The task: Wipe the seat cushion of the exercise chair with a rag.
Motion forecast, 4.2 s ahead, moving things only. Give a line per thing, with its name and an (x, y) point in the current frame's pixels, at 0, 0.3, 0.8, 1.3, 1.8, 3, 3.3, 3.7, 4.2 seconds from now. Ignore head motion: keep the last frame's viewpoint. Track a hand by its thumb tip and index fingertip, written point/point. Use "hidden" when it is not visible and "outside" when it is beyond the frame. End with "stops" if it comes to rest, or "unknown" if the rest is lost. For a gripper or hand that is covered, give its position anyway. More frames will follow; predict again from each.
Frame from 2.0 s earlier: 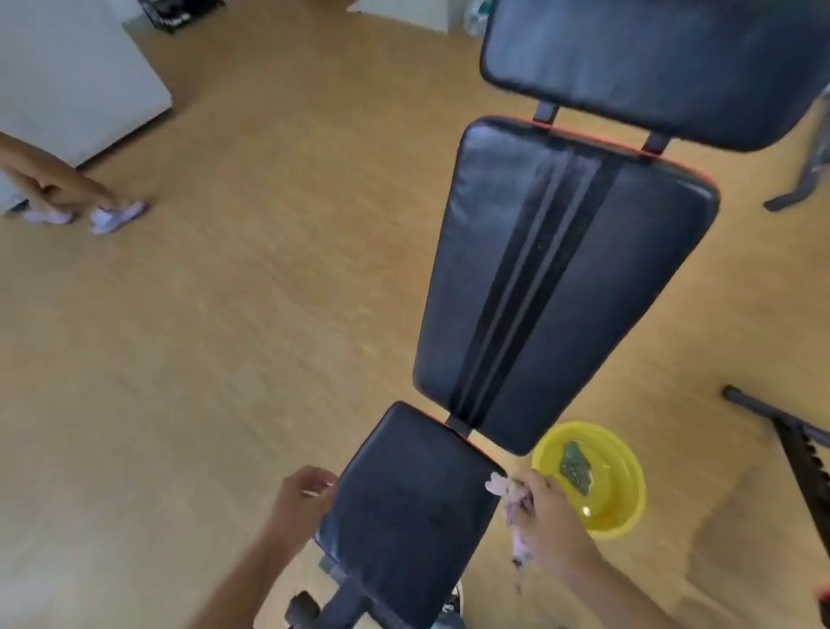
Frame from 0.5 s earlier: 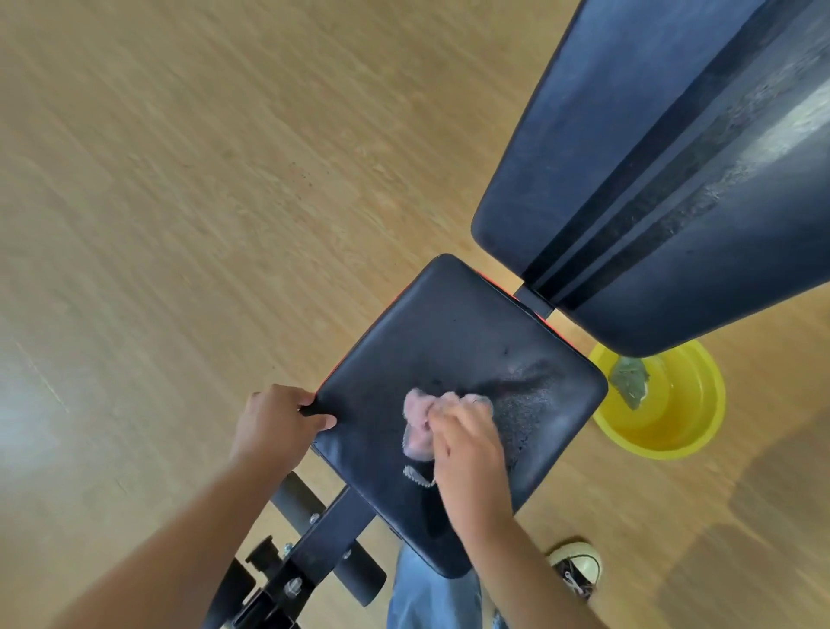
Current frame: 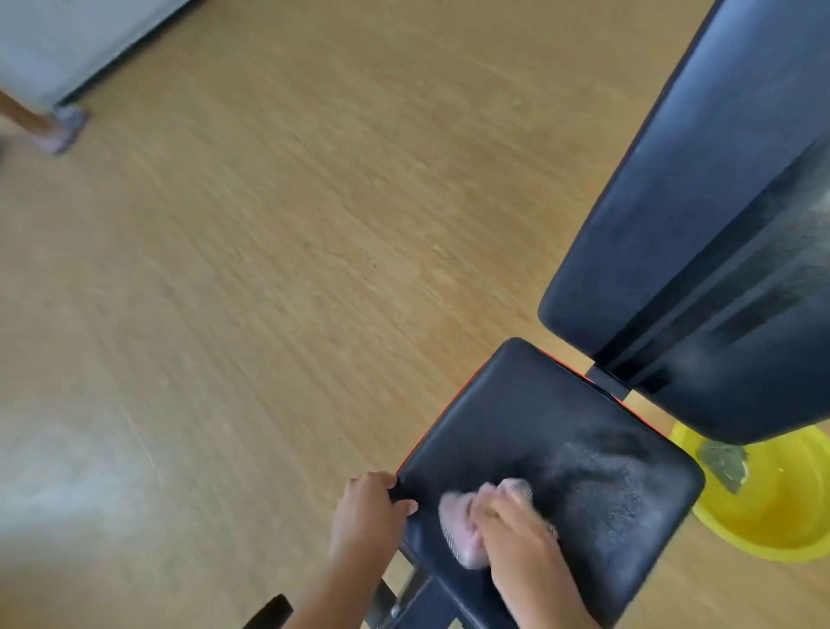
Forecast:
pink rag with checked trim: (569, 458) (605, 428) (582, 426) (540, 401) (482, 398) (457, 415) (507, 491) (464, 559) (431, 502)
left hand: (406, 506)/(394, 514) (403, 499)/(392, 501) (404, 500)/(392, 507) (406, 497)/(394, 502) (395, 503)/(394, 483) (376, 485)/(387, 485) (372, 481)/(388, 487) (374, 494)/(383, 496) (363, 500)/(396, 487)

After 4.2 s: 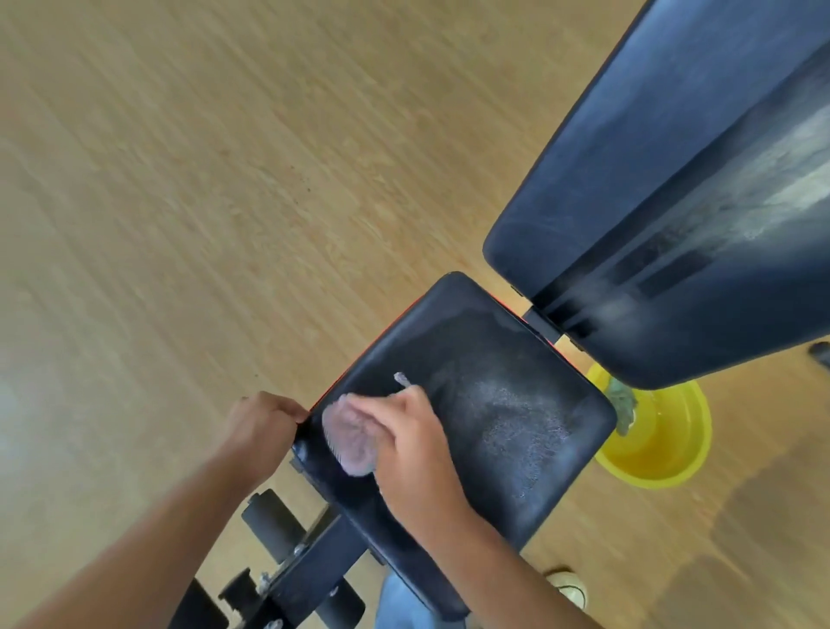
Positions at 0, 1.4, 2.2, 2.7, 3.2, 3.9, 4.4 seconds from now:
pink rag with checked trim: (353, 434) (433, 364) (545, 378) (493, 441) (358, 492) (297, 463) (396, 338)
left hand: (274, 434)/(315, 420) (314, 435)/(308, 431) (313, 440)/(305, 433) (313, 441)/(308, 433) (315, 440)/(303, 429) (281, 428)/(307, 427) (306, 426)/(302, 434)
right hand: (383, 427)/(353, 402) (464, 397)/(445, 373) (550, 412)/(537, 393) (510, 466)/(490, 465) (405, 500)/(394, 504) (338, 463)/(329, 473) (428, 365)/(413, 357)

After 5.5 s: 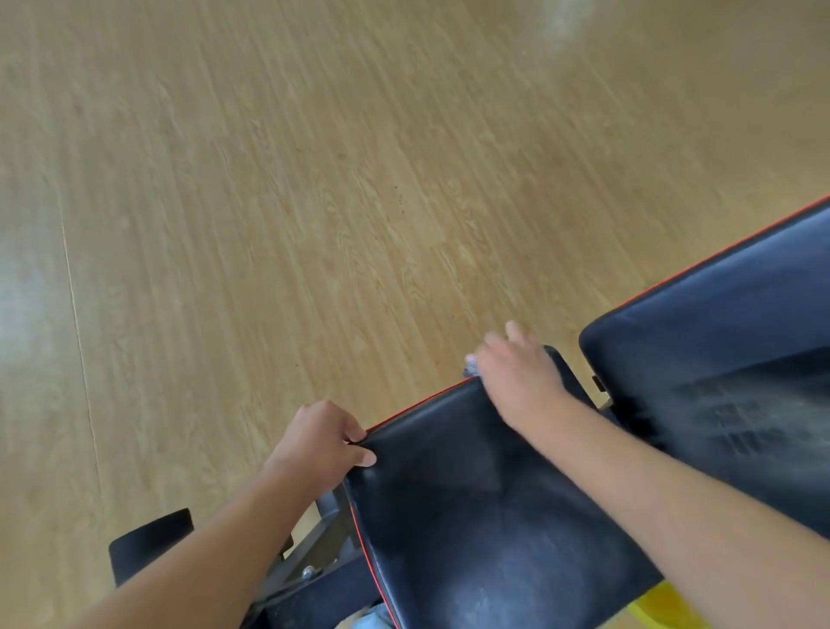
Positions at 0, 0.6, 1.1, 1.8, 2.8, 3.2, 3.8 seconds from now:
pink rag with checked trim: (473, 364) (381, 415) (596, 404) (574, 376) outside outside outside
left hand: (371, 451)/(361, 437) (361, 454)/(359, 447) (367, 456)/(363, 445) (370, 462)/(361, 445) (361, 459)/(365, 455) (365, 458)/(363, 455) (367, 455)/(355, 450)
right hand: (496, 373)/(482, 373) (399, 428)/(395, 415) (616, 448)/(600, 432) (598, 415)/(588, 395) outside outside outside

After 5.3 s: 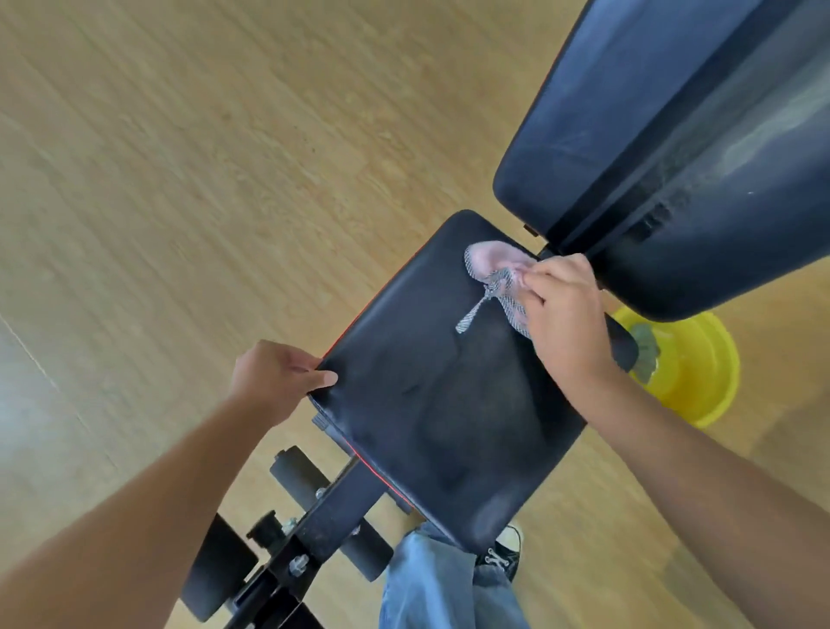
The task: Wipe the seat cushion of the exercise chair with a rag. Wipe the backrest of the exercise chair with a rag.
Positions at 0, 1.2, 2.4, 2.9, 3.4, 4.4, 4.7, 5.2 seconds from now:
pink rag with checked trim: (506, 276) (467, 444) outside outside outside outside outside outside
left hand: (331, 377)/(326, 372) (328, 374)/(327, 366) outside outside outside outside outside outside
right hand: (525, 281)/(523, 285) (485, 490)/(492, 500) outside outside outside outside outside outside

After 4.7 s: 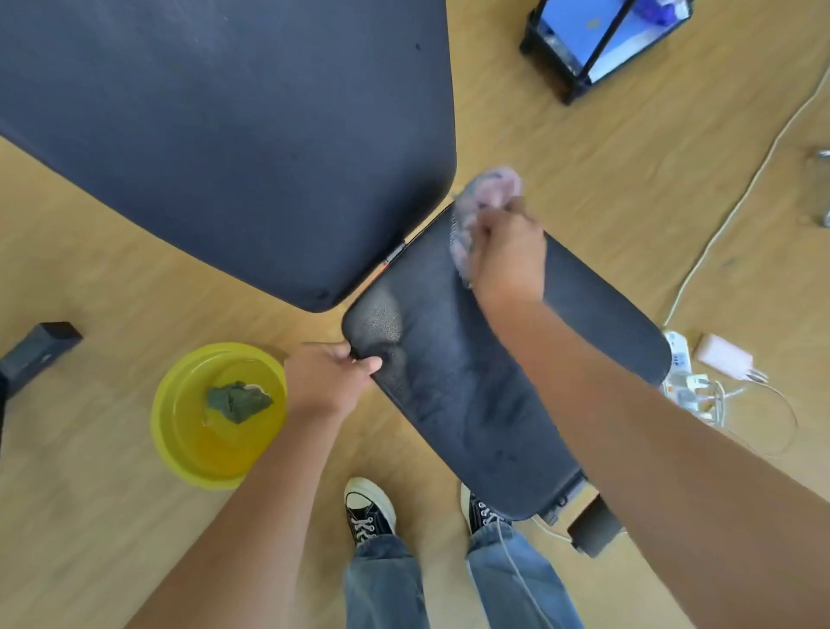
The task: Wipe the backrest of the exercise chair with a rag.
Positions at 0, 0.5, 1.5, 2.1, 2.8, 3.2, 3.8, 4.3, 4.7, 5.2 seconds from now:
pink rag with checked trim: (480, 211) (484, 316) (492, 461) (521, 488) (445, 364) (407, 302) (528, 238) (525, 280) (602, 302) (656, 373)
left hand: (378, 359)/(344, 379) (376, 360)/(348, 377) (375, 362)/(351, 373) (376, 359)/(349, 374) (381, 361)/(355, 380) (376, 359)/(348, 382) (375, 356)/(348, 380) (377, 360)/(371, 374) (376, 363)/(354, 379) (375, 363)/(363, 372)
right hand: (479, 244)/(472, 243) (492, 353)/(483, 355) (502, 488)/(482, 490) (546, 492)/(544, 498) unknown

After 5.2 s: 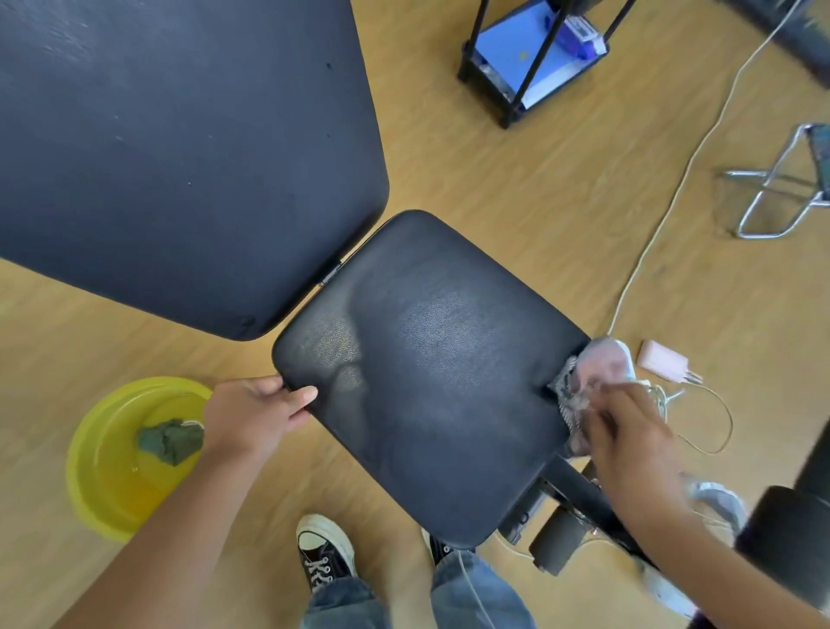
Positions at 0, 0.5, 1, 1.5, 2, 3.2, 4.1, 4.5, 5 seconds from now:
pink rag with checked trim: (591, 384) (455, 481) (354, 241) (403, 200) (408, 208) (545, 477) (442, 563) (330, 447) (334, 461)
left hand: (312, 391)/(300, 401) (312, 392)/(299, 403) (324, 381)/(317, 384) (321, 386)/(315, 389) (320, 385)/(314, 395) (319, 384)/(313, 378) (318, 382)/(316, 381) (327, 384)/(313, 390) (318, 385)/(292, 413)
right hand: (595, 412)/(587, 411) (473, 504)/(466, 504) (388, 251)/(362, 245) (420, 210)/(414, 213) (399, 199)/(404, 225) (549, 443)/(533, 487) (443, 537)/(428, 551) (353, 431)/(325, 451) (356, 459)/(341, 473)

